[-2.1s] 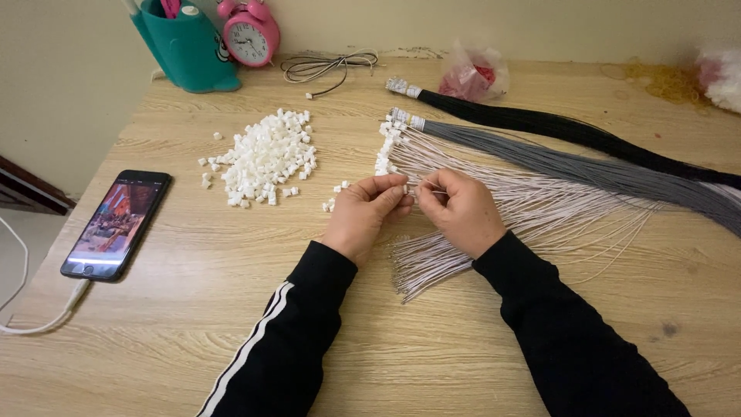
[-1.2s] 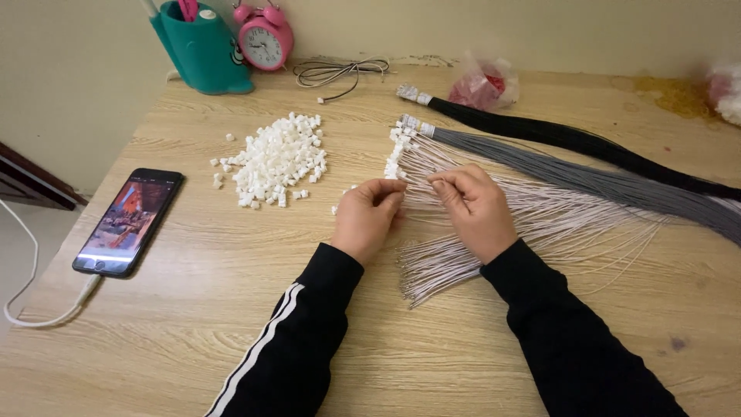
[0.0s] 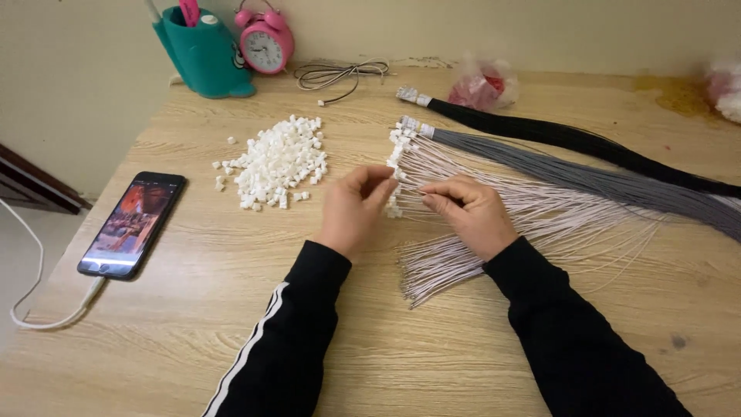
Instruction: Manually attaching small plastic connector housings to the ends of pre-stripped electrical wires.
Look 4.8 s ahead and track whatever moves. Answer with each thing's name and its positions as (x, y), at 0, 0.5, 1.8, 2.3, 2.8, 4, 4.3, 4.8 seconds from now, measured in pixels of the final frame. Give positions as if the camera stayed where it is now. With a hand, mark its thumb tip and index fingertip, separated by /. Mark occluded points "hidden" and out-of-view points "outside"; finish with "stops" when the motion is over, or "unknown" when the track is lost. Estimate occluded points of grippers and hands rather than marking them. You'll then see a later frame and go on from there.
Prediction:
left hand: (395, 185)/(394, 173) (416, 195)/(417, 189) (408, 197)/(413, 186) (409, 196)/(415, 186) (416, 194)/(420, 185) (387, 188)/(393, 173) (334, 169)/(335, 160) (349, 194)/(346, 190)
right hand: (421, 199)/(419, 191) (425, 195)/(424, 189) (427, 201)/(429, 199) (426, 201)/(431, 201) (427, 200)/(430, 201) (416, 223)/(420, 220) (422, 203)/(420, 201) (424, 201)/(424, 197)

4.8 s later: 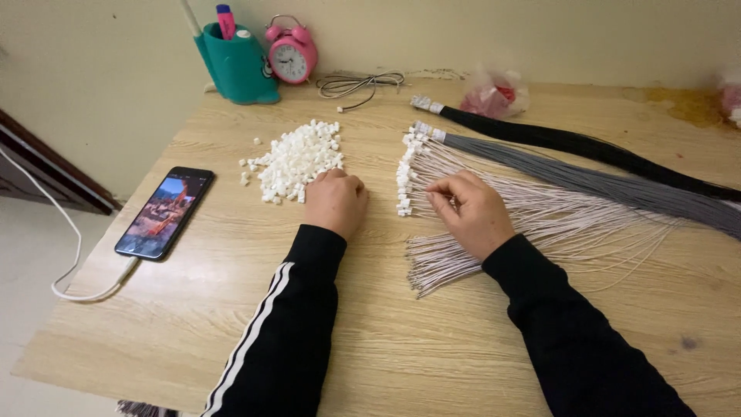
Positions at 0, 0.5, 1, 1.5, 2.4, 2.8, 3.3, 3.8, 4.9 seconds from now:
small white connector housing: hidden (411, 183) (416, 187) (419, 189) (421, 190) (424, 192) (424, 190) hidden hidden
left hand: (362, 192)/(359, 189) (408, 187)/(410, 178) (411, 189)/(417, 180) (414, 189)/(419, 181) (416, 190)/(420, 183) (418, 191)/(423, 184) (418, 190)/(421, 182) (404, 192)/(406, 178) (415, 214)/(418, 208)
right hand: (432, 195)/(431, 192) (437, 190)/(435, 187) (435, 192)/(434, 188) (437, 193)/(437, 192) (435, 195)/(436, 195) (433, 195)/(436, 197) (435, 192)/(434, 192) (428, 240)/(432, 237) (431, 225)/(440, 222)

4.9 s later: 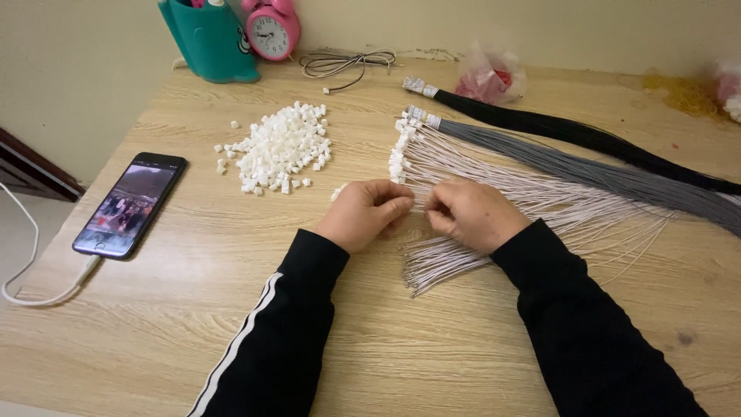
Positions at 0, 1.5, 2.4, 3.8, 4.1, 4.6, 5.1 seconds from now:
small bunch of white wires: (428, 208) (433, 189) (433, 188) (445, 184) (445, 185) stops
left hand: (409, 206)/(412, 200) (388, 177)/(390, 167) (358, 174)/(352, 172) (407, 193)/(411, 183) (408, 194)/(414, 183) (413, 194)/(418, 184) (414, 192)/(419, 182)
right hand: (427, 218)/(436, 215) (428, 199)/(427, 202) (427, 195)/(427, 202) (434, 191)/(431, 189) (430, 196)/(429, 193) stops

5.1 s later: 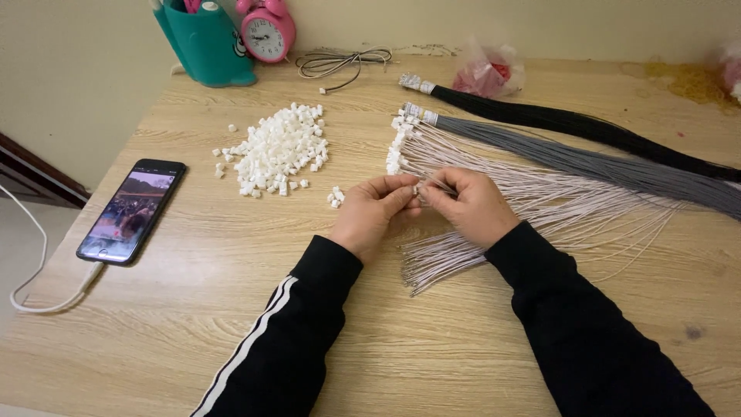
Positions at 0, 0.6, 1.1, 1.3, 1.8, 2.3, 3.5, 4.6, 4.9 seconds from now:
small white connector housing: (416, 189) (397, 224) (397, 224) (397, 224) (397, 224) (397, 224) hidden hidden hidden
small bunch of white wires: (438, 186) (440, 170) (437, 173) (436, 175) (433, 180) (435, 183) (440, 182) (439, 184) (439, 178)
left hand: (411, 190)/(416, 180) (333, 174)/(327, 166) (351, 202)/(349, 186) (346, 201)/(347, 193) (409, 191)/(411, 175) (409, 188)/(410, 182) (404, 175)/(410, 181) stops
right hand: (424, 192)/(424, 193) (431, 169)/(429, 169) (431, 173)/(431, 176) (429, 174)/(429, 178) (423, 182)/(421, 186) (422, 184)/(422, 187) (424, 192)/(426, 189) (417, 191)/(420, 192) (425, 183)/(423, 189)

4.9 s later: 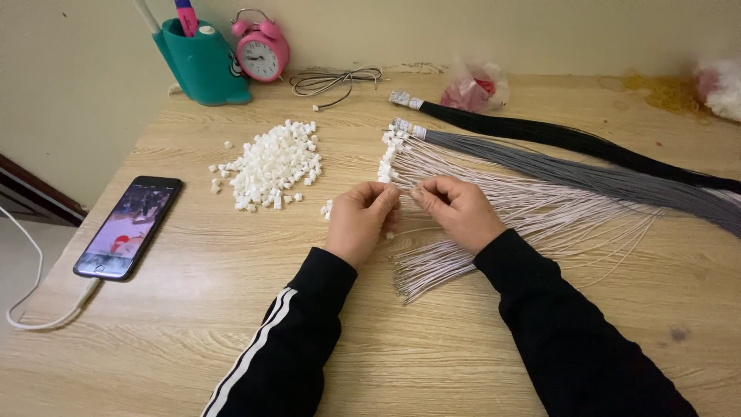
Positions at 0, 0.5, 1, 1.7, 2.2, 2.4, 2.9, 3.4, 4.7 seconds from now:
left hand: (400, 189)/(399, 196) (408, 188)/(405, 181) (399, 193)/(404, 194) (331, 181)/(327, 171) (334, 201)/(332, 196) (349, 189)/(350, 178) (396, 198)/(399, 185) (398, 198)/(401, 187) (337, 187)/(337, 172)

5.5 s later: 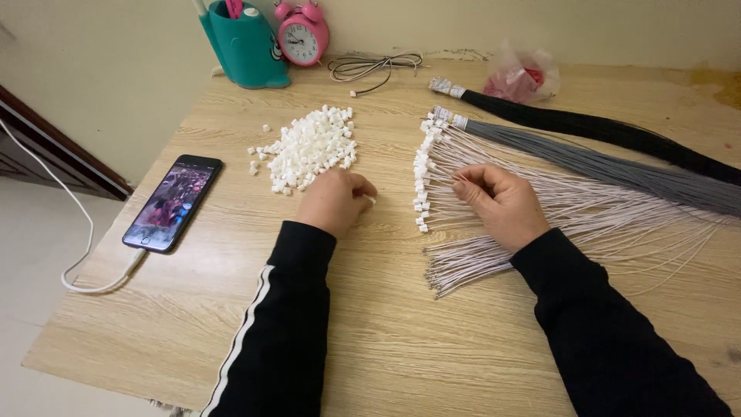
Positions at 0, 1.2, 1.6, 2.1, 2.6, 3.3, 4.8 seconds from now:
small white connector housing: (372, 200) (413, 173) (429, 183) (433, 185) (430, 182) (436, 190) (437, 180)
left hand: (366, 205)/(372, 193) (408, 172)/(415, 166) (426, 182)/(432, 173) (427, 183)/(437, 176) (430, 182)/(431, 172) (434, 192)/(441, 179) (376, 206)/(380, 184)

